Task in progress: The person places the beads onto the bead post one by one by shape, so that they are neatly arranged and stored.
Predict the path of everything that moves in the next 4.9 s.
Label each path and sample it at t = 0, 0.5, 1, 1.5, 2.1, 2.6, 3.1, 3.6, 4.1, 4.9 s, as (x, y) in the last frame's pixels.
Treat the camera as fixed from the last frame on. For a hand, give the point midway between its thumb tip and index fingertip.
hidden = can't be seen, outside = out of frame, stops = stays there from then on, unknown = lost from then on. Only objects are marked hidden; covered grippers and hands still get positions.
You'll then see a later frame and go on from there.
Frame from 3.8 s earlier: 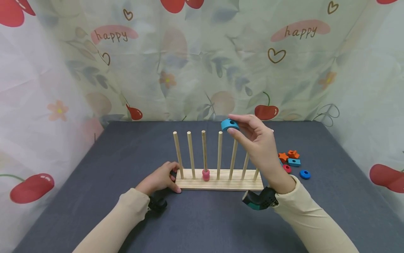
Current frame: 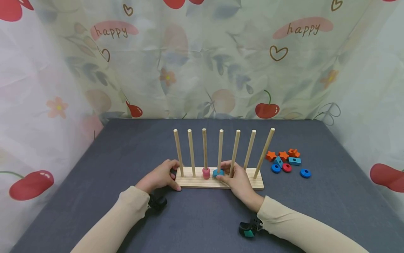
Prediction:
light blue semicircular bead: (278, 161) (278, 161) (278, 161) (278, 161) (278, 161) (278, 161) (278, 161) (278, 160) (278, 159) (284, 142)
right hand: (218, 169) (218, 170) (218, 170) (220, 171) (236, 179) (272, 154) (275, 149) (273, 158) (274, 159) (282, 135)

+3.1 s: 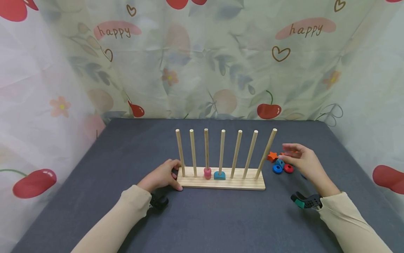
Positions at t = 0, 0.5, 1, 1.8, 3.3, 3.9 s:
light blue semicircular bead: (280, 162) (279, 161) (280, 160) (286, 143) (252, 122) (233, 123)
right hand: (277, 149) (275, 158) (276, 159) (284, 135) (251, 120) (232, 122)

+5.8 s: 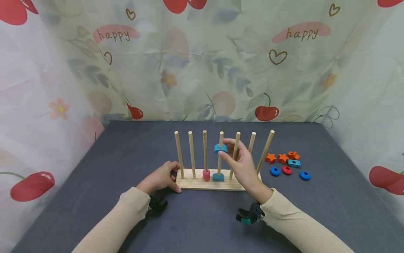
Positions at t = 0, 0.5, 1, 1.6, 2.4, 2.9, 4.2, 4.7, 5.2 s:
light blue semicircular bead: (220, 148) (219, 160) (219, 170) (219, 173) stops
right hand: (221, 146) (219, 158) (219, 168) (219, 170) (219, 171) (218, 171) (248, 184) (286, 156) (293, 152)

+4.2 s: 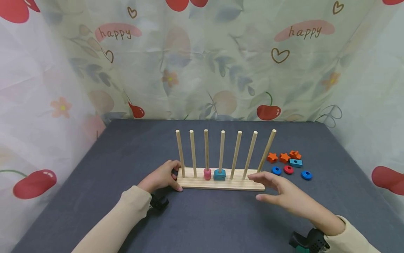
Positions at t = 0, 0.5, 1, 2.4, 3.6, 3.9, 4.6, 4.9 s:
light blue semicircular bead: (295, 163) (295, 163) (295, 163) (299, 162) (293, 127) (290, 125) (258, 122) (246, 124)
right hand: (249, 183) (287, 156) (295, 152) (293, 161) (288, 126) (284, 124) (254, 120) (242, 123)

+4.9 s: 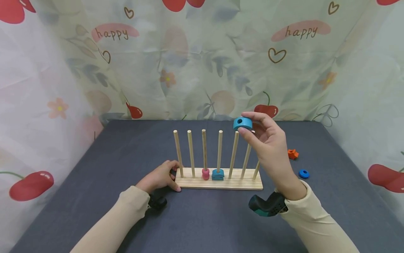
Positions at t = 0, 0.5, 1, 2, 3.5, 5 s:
light blue semicircular bead: (242, 124) (232, 125) (225, 127) (221, 131) (218, 165) (218, 170)
right hand: (240, 123) (232, 124) (226, 126) (222, 130) (218, 164) (219, 169)

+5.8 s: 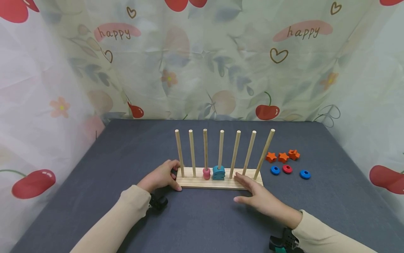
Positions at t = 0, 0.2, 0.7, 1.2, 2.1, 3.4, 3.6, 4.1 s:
red round bead: (287, 169) (287, 169) (287, 169) (287, 169) (286, 169) (283, 165) (281, 161) (278, 147)
right hand: (233, 182) (239, 184) (259, 176) (277, 161) (279, 160) (274, 161) (274, 157) (271, 144)

